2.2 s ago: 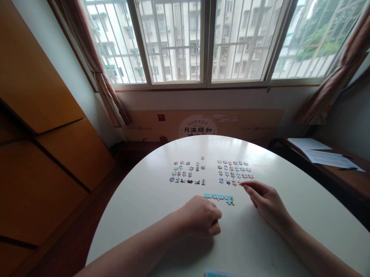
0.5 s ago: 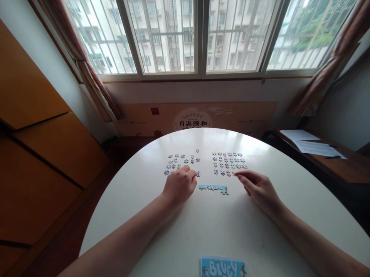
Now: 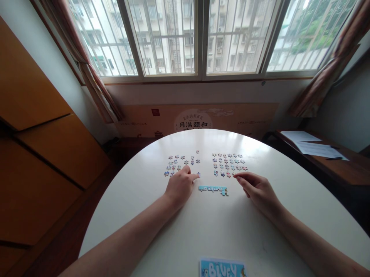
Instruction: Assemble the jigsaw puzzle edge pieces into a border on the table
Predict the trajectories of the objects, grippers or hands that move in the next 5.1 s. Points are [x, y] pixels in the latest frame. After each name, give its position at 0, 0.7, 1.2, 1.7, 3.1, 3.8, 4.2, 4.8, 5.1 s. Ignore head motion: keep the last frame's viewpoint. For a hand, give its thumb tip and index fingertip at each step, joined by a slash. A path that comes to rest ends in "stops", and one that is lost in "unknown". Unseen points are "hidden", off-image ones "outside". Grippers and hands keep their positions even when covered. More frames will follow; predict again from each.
dark blue and white patterned jigsaw edge piece: [198, 175] [198, 175] [201, 176] [201, 175] [218, 208] [220, 211] [221, 209] [221, 211] [226, 211]
left hand: [191, 180]/[199, 177] [200, 178]/[200, 176] [199, 178]/[199, 177] [199, 177]/[199, 174] [218, 204]/[210, 203] [222, 204]/[213, 205] [224, 206]/[217, 209] [222, 209]/[218, 213] [226, 208]/[224, 214]
right hand: [237, 177]/[233, 178] [239, 177]/[235, 177] [241, 176]/[236, 176] [239, 178]/[234, 178] [226, 217]/[226, 215] [225, 218]/[227, 215] [225, 216]/[225, 209] [236, 199]/[234, 201] [226, 207]/[227, 215]

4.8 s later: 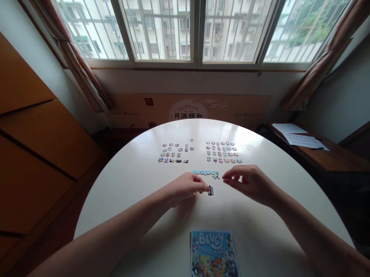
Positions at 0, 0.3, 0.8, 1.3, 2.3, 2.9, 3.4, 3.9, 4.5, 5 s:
dark blue and white patterned jigsaw edge piece: [211, 191] [215, 191] [221, 185] [218, 185] [190, 160] stops
left hand: [212, 189]/[208, 193] [215, 189]/[214, 194] [205, 186]/[209, 189] [213, 193]/[213, 181] [189, 163]/[190, 159] [150, 145]/[152, 146] [153, 153]/[153, 155] [150, 161]/[153, 163] [154, 155]/[156, 155] [157, 155]/[160, 154]
right hand: [225, 181]/[223, 183] [216, 188]/[217, 196] [224, 181]/[223, 187] [219, 182]/[222, 191] [218, 174]/[218, 183] [230, 167]/[228, 170] [231, 167]/[230, 170] stops

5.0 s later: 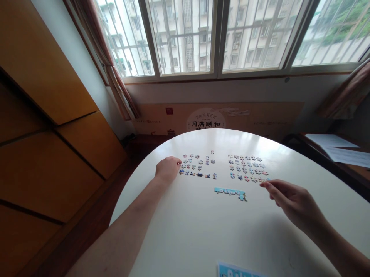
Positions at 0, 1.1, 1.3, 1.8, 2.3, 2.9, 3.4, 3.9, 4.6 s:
left hand: [179, 164]/[181, 164] [178, 162]/[181, 162] [178, 162]/[180, 162] [178, 162]/[178, 162] [180, 160]/[183, 160] [180, 160]/[181, 160] [179, 160]/[180, 161] [186, 154]/[186, 155] [197, 156]/[198, 156]

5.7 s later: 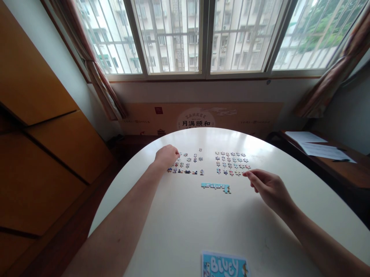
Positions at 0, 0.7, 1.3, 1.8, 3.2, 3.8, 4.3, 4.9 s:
left hand: [178, 155]/[178, 157] [188, 157]/[189, 158] [197, 162]/[193, 161] [196, 161]/[193, 162] [191, 149]/[187, 152] [199, 154]/[196, 157] [182, 159]/[182, 160] [189, 165]/[190, 167]

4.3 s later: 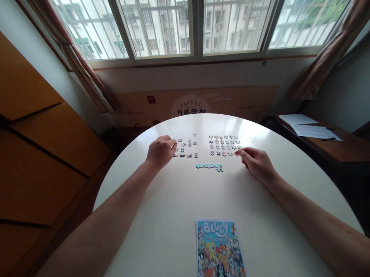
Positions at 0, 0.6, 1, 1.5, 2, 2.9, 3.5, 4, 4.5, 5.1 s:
left hand: [175, 144]/[176, 146] [182, 150]/[183, 152] [186, 154]/[187, 153] [188, 156]/[190, 156] [188, 155]/[189, 156] [186, 152]/[189, 151] [182, 149]/[184, 150] [186, 153]/[188, 153] [194, 157]/[194, 154] [185, 149]/[187, 148]

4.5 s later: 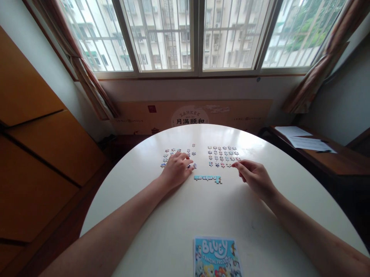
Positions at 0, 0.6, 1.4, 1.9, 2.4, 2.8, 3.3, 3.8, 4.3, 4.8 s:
black jigsaw edge piece: hidden hidden [181, 167] [181, 166] [181, 167] [181, 167] [180, 166] [215, 182] [217, 184] [218, 186]
left hand: [193, 168]/[193, 165] [184, 160]/[186, 158] [178, 167]/[181, 166] [177, 166]/[182, 167] [178, 167]/[181, 168] [178, 167]/[180, 169] [181, 167]/[178, 168] [217, 184]/[211, 187] [216, 185]/[214, 189] [217, 186]/[215, 191]

